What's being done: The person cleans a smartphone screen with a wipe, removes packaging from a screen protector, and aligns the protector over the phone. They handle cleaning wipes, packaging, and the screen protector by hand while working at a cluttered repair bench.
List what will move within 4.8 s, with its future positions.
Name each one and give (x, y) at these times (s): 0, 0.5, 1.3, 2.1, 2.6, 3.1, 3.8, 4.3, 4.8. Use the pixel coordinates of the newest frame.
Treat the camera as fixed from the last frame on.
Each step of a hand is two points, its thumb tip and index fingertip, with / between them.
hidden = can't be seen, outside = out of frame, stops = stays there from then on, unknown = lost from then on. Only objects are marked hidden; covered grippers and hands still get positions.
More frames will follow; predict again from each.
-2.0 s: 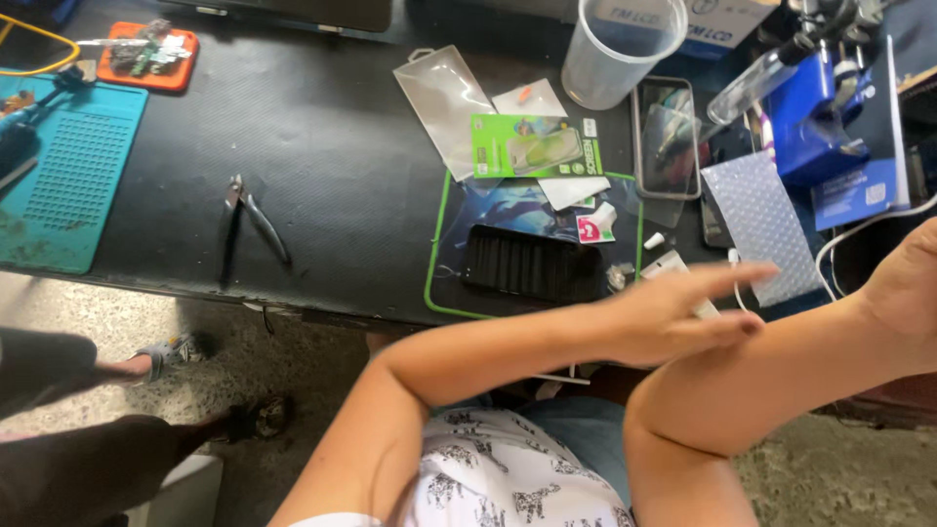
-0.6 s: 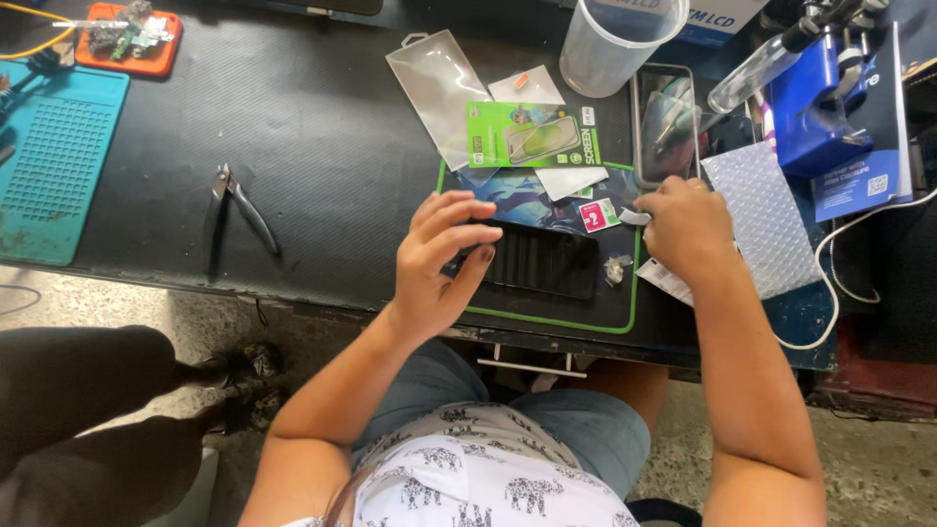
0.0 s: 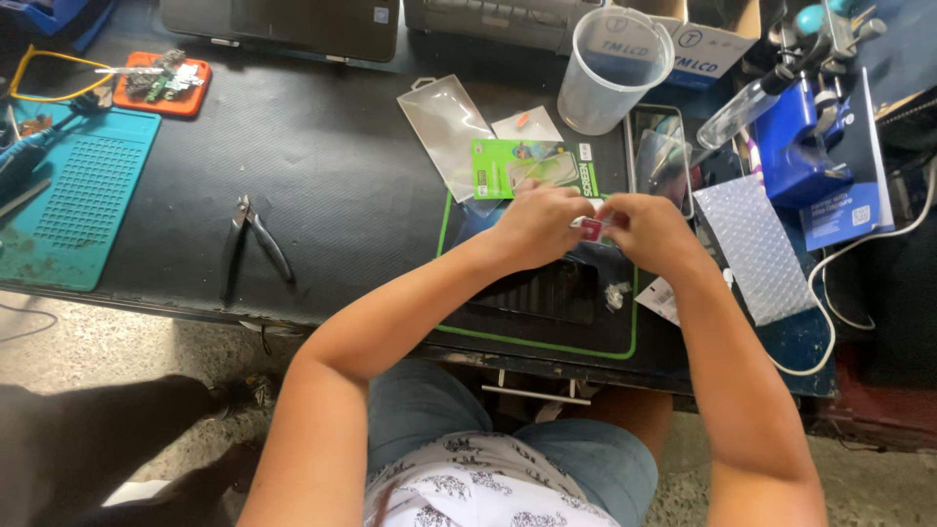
small white cleaning wipe: hidden hidden hidden hidden (628, 256) (621, 272) (593, 288) (582, 282) (586, 281)
pink and green wipe sachet: (589, 228) (612, 242) (620, 233) stops
left hand: (584, 231)/(589, 224) (606, 233)/(604, 232) (586, 230)/(571, 224) (608, 216)/(623, 207) (629, 257)/(630, 247) (617, 274)/(605, 274) (560, 300)/(556, 274) (511, 312)/(537, 235) (495, 294)/(500, 230)
right hand: (606, 232)/(604, 220) (621, 232)/(616, 227) (622, 215)/(622, 198) (657, 245)/(659, 251) (646, 254)/(644, 256) (635, 272)/(636, 272) (604, 290)/(606, 286) (566, 317)/(580, 284) (564, 321)/(581, 286)

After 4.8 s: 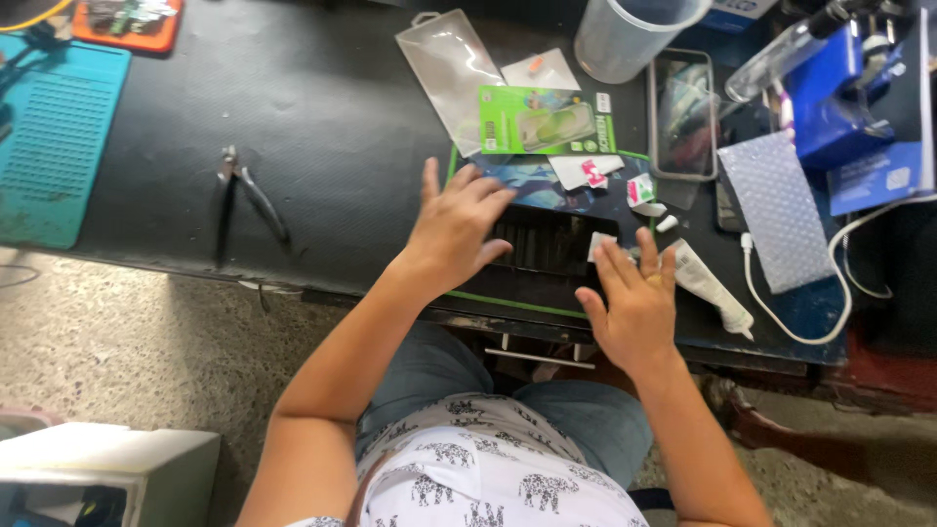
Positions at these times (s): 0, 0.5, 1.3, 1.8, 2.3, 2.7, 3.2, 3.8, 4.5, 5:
small white cleaning wipe: (602, 247) (498, 231) (551, 222) (521, 216) (591, 242) (499, 249) (608, 226) (502, 206) (536, 222) (578, 237)
left hand: (503, 260)/(511, 190) (468, 227)/(477, 211) (446, 253)/(450, 244) (442, 255)/(436, 267) (455, 257)/(449, 255) (460, 254)/(457, 242) (479, 264)/(470, 233) (459, 258)/(454, 229) (427, 242)/(434, 252) (425, 246)/(432, 252)
right hand: (576, 290)/(596, 253) (494, 280)/(505, 236) (533, 266)/(547, 227) (498, 271)/(515, 224) (555, 286)/(583, 240) (487, 309)/(506, 254) (579, 278)/(604, 237) (481, 262)/(501, 211) (511, 274)/(535, 228) (545, 283)/(568, 239)

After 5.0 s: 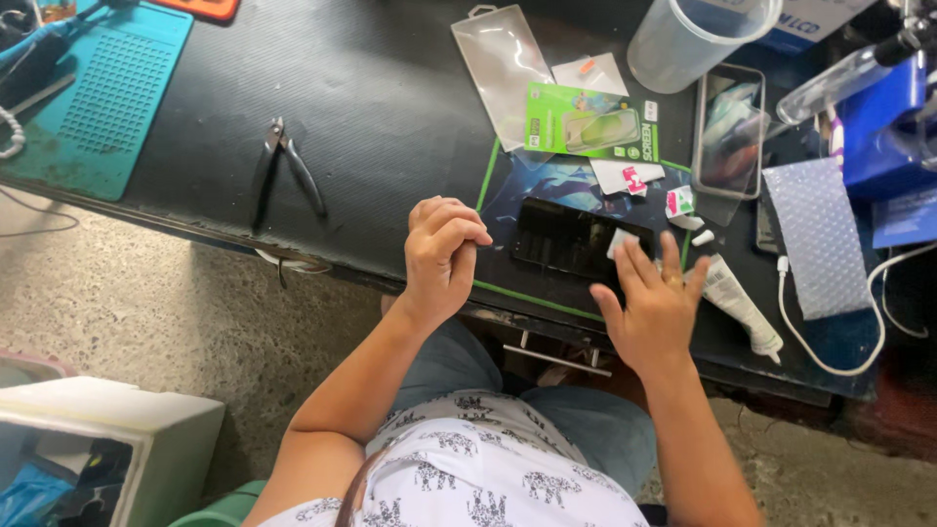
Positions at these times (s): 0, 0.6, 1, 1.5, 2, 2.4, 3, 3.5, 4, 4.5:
small white cleaning wipe: (622, 244) (650, 250) (541, 243) (655, 237) (552, 213) (627, 243) (544, 209) (615, 230) (566, 253) (646, 249)
left hand: (474, 234)/(483, 240) (508, 245)/(517, 234) (501, 252)/(509, 238) (507, 255)/(513, 248) (509, 250)/(514, 243) (502, 250)/(504, 254) (510, 262)/(498, 259) (508, 252)/(499, 252) (507, 244)/(503, 247) (546, 252)/(541, 254)
right hand: (583, 287)/(610, 246) (609, 295)/(646, 255) (517, 304)/(547, 251) (617, 286)/(649, 247) (518, 267)/(552, 217) (589, 292)/(621, 248) (517, 265)/(549, 216) (567, 277)/(608, 234) (532, 313)/(565, 260) (633, 287)/(640, 249)

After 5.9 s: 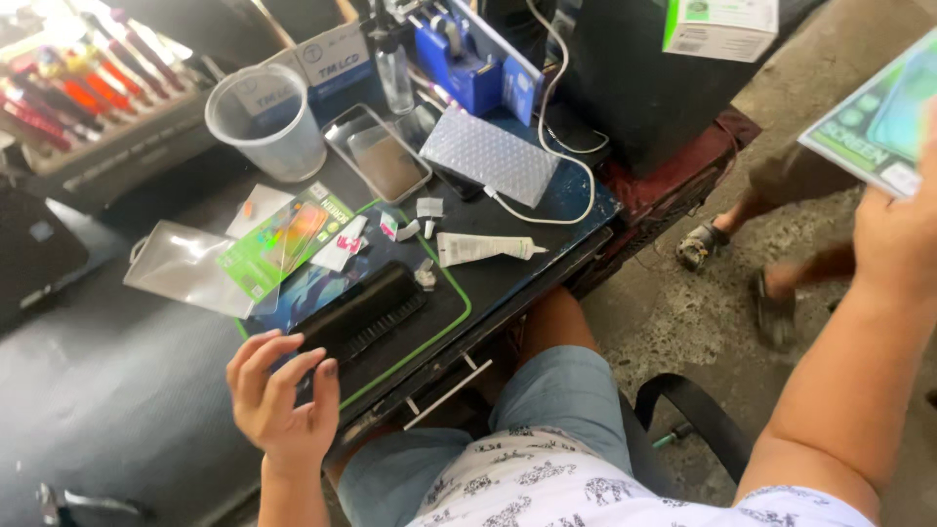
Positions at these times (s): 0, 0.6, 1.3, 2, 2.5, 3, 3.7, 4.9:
green screen protector box: (883, 114) (331, 213) (294, 213) (290, 207) (140, 255) (155, 307) stops
white paper sleeve: hidden hidden hidden (254, 208) (286, 144) (250, 237) (265, 204) (253, 251)
left hand: (325, 356)/(314, 354) (328, 247)/(313, 212) (348, 231)/(283, 220) (309, 221)/(286, 206) (210, 251)/(141, 255) (252, 229)/(261, 220) (267, 231)/(265, 220) (311, 275)/(301, 272)
right hand: (889, 175)/(897, 148) (402, 254)/(374, 235) (338, 204)/(331, 207) (336, 182)/(335, 176) (361, 140)/(363, 147) (346, 206)/(344, 199) (371, 144)/(373, 137) (411, 224)/(402, 218)

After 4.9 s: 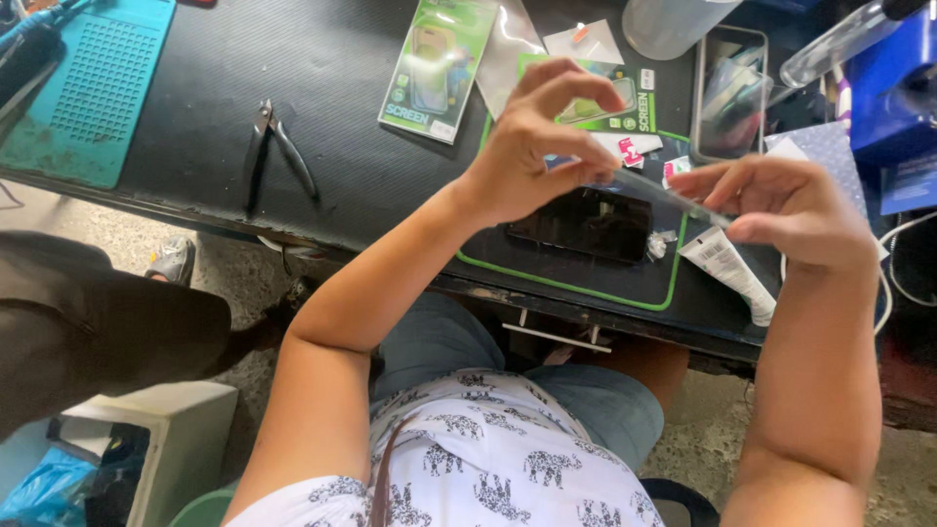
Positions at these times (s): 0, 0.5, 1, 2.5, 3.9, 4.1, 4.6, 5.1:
clear glass screen protector: (659, 195) (591, 224) (575, 225) (571, 223) (635, 212) (655, 213) (846, 160) (812, 201)
clear backing film with tab: hidden hidden hidden hidden hidden hidden (699, 165) (510, 103)
left hand: (604, 179)/(603, 171) (527, 234)/(542, 213) (471, 238)/(479, 203) (502, 189)/(497, 159) (602, 159)/(583, 143) (641, 152)/(622, 137) (599, 139)/(604, 127) (475, 74)/(476, 76)
right hand: (739, 227)/(719, 208) (643, 273)/(641, 228) (610, 270)/(636, 192) (602, 270)/(638, 193) (624, 270)/(656, 204) (631, 266)/(637, 196) (863, 193)/(867, 124) (773, 230)/(811, 170)

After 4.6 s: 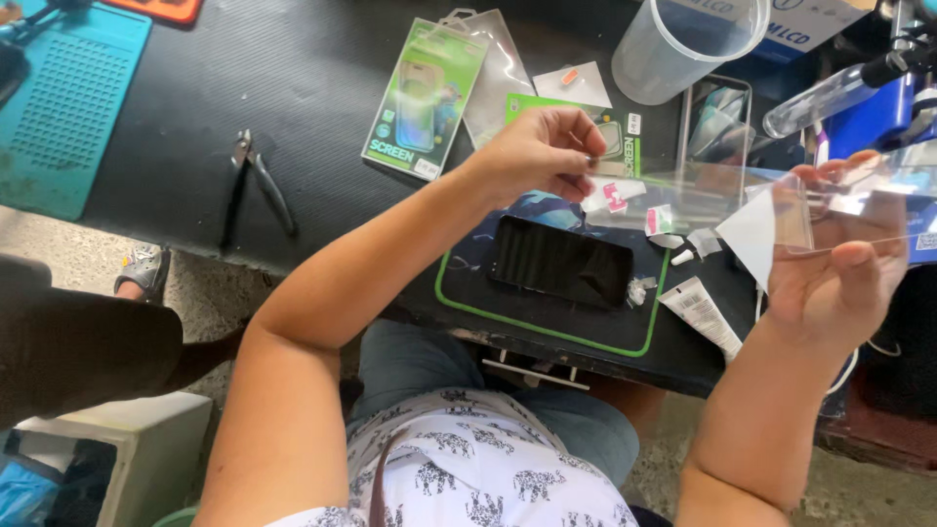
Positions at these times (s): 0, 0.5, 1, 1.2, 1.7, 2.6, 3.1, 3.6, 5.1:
clear glass screen protector: (834, 212) (797, 241) (573, 269) (574, 267) (570, 271) (568, 269) (568, 269) (573, 268) (564, 271)
clear backing film with tab: (688, 195) (498, 113) (483, 107) stops
left hand: (589, 163)/(594, 150) (462, 82)/(463, 84) (455, 141)/(454, 117) (464, 157)/(466, 134) (496, 217)/(506, 204) (496, 294)/(522, 223) (493, 292)/(522, 223) (466, 279)/(481, 217) (496, 291)/(511, 235)
right hand: (849, 251)/(857, 176) (757, 267)/(797, 208) (611, 310)/(613, 243) (609, 311)/(611, 243) (609, 316)/(608, 247) (610, 312)/(610, 243) (612, 312)/(612, 243) (613, 309)/(612, 240) (603, 315)/(606, 247)

